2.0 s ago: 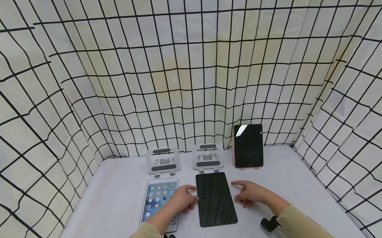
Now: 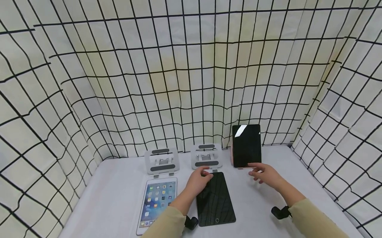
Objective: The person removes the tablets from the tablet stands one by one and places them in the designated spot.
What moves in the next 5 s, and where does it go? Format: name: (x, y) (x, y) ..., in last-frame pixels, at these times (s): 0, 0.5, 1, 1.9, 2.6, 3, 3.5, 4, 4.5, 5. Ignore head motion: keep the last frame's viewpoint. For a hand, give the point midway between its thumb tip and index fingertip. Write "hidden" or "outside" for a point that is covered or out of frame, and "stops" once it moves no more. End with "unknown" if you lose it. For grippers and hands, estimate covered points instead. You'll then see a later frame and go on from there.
left hand: (204, 170) (210, 166) (217, 161) (225, 152) (227, 149) (227, 147) (228, 149) (228, 147) (227, 144) (227, 144)
right hand: (240, 169) (247, 163) (251, 156) (253, 145) (252, 144) (252, 144) (252, 144) (255, 144) stops

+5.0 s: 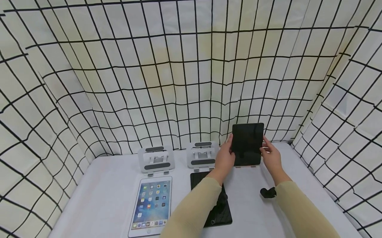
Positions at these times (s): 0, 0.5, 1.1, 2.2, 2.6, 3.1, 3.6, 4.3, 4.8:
black tablet: (247, 144) (247, 145) (245, 151) (246, 164) (249, 172) (255, 182) (258, 190) (260, 195) (260, 195)
left hand: (224, 142) (223, 141) (220, 146) (220, 160) (223, 168) (229, 177) (232, 184) (233, 191) (234, 192)
right hand: (255, 141) (255, 142) (253, 147) (252, 158) (255, 165) (261, 174) (264, 182) (265, 187) (265, 186)

